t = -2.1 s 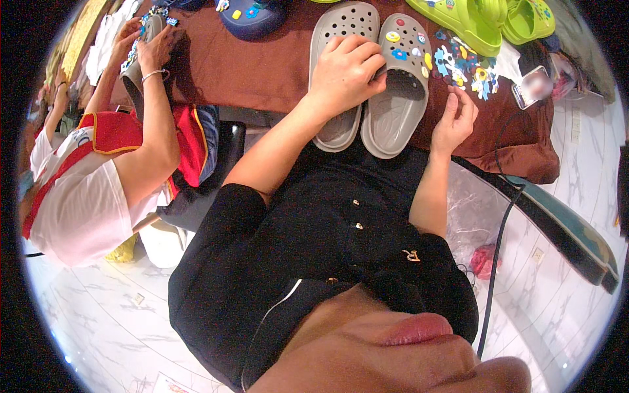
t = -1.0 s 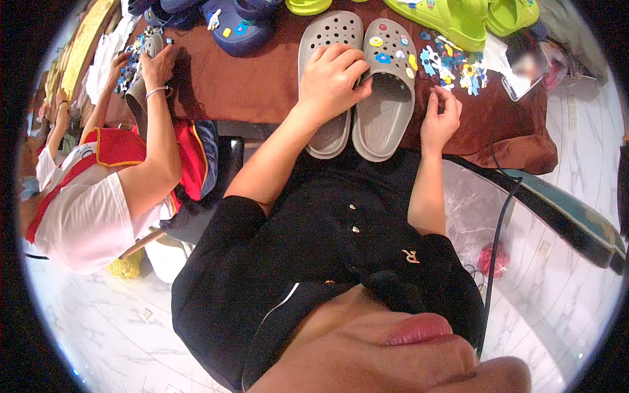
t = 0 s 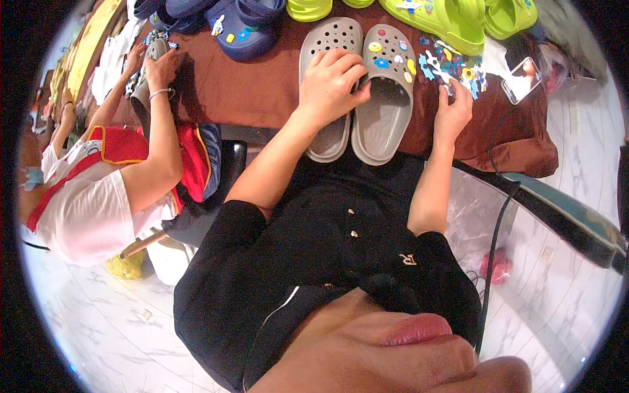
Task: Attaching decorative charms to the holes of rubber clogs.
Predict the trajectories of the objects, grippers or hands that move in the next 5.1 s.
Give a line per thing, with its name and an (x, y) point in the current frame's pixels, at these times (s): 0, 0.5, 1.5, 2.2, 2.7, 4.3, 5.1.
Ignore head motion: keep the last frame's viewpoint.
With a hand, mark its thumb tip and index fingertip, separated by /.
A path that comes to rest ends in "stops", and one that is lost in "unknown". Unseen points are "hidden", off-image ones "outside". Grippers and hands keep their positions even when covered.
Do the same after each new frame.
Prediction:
white and blue figure charm: (445, 79) (459, 89) (447, 41) (352, 19) (350, 4) (334, 31) (336, 22)
gray rubber clog with mostly empty holes: (329, 89) (329, 89) (329, 89) (329, 89) (328, 86) (319, 82) (315, 74)
right hand: (442, 89)/(450, 84) (456, 94)/(466, 87) (452, 53)/(455, 49) (367, 16)/(361, 12) (373, 13)/(365, 10) (374, 21)/(369, 16) (374, 20)/(370, 17)

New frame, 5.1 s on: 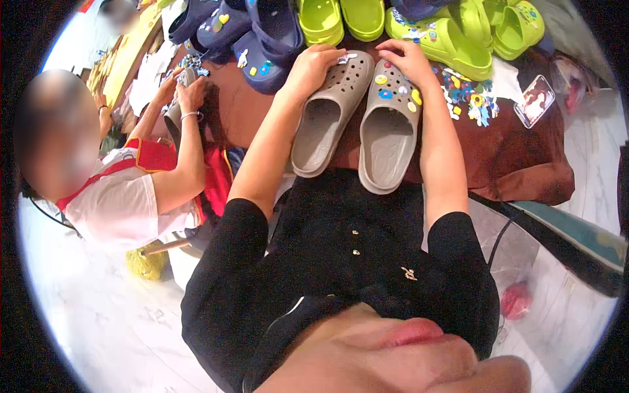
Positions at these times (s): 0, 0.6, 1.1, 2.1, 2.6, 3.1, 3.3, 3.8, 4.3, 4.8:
left hand: (336, 62)/(343, 52) (336, 61)/(340, 52) (339, 57)/(344, 51) (332, 64)/(339, 60) (336, 69)/(337, 66) (338, 69)/(341, 68) (336, 65)/(340, 60) (352, 62)/(340, 59) (347, 65)/(345, 59) (343, 60)/(346, 57)
right hand: (382, 54)/(379, 50) (381, 53)/(377, 50) (379, 55)/(376, 51) (367, 63)/(361, 54) (371, 65)/(364, 57) stops

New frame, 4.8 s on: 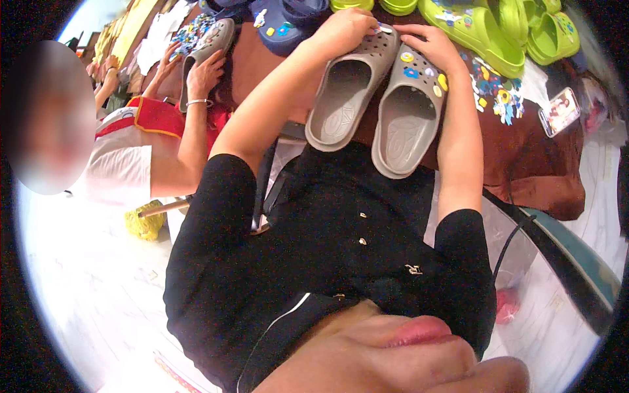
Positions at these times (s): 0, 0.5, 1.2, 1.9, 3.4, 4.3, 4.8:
gray rubber clog with mostly empty holes: (352, 84) (351, 83) (348, 83) (345, 82) (364, 86) (381, 90) (378, 89)
left hand: (372, 32)/(375, 29) (372, 27)/(375, 25) (366, 31)/(372, 30) (364, 41)/(366, 38) (394, 45)/(378, 25) (388, 50)/(369, 31) (387, 35)/(374, 30)
right hand: (402, 39)/(396, 28) (404, 39)/(397, 28) (401, 38)/(394, 27) (400, 35)/(393, 26) (411, 41)/(403, 32) (411, 27)/(405, 24) (420, 17)/(411, 15)

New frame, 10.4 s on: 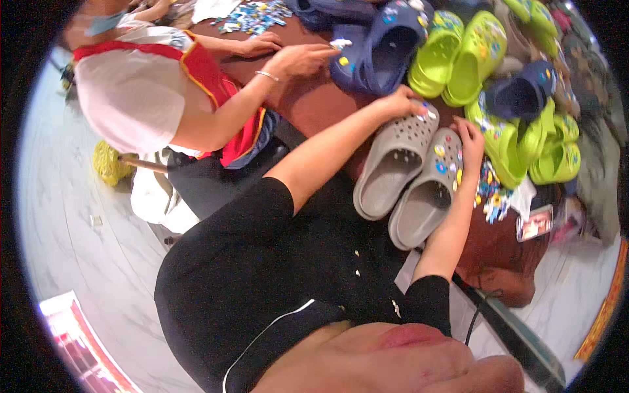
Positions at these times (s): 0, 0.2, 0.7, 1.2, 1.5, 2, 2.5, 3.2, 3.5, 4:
left hand: (430, 114)/(421, 103) (421, 114)/(418, 100) (408, 111)/(407, 95) (400, 108)/(407, 99) (393, 111)/(398, 98) (386, 128)/(390, 112) (421, 142)/(422, 128) (401, 123)/(401, 121) (389, 114)/(387, 116) (387, 100)/(385, 100)
right hand: (460, 123)/(456, 120) (457, 120)/(453, 118) (508, 136)/(504, 129) (509, 139)/(506, 134) (474, 173)/(479, 163) (466, 184)/(470, 181) (425, 142)/(428, 138) (435, 156)/(440, 139) (498, 148)/(499, 142) (482, 129)/(485, 125)

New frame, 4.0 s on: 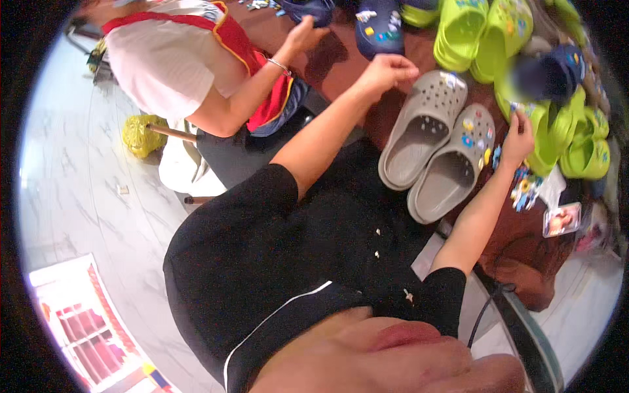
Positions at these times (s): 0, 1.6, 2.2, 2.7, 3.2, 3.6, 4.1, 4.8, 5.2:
left hand: (418, 74)/(417, 74) (438, 91)/(442, 70) (441, 105)/(447, 80) (448, 93)/(453, 75) (448, 94)/(445, 74) (447, 97)/(447, 81) (446, 99)/(443, 92) stops
right hand: (515, 116)/(519, 112) (498, 113)/(499, 107) (497, 112)/(498, 107) (501, 110)/(502, 106) (504, 114)/(504, 109) (504, 116)/(505, 112) stops

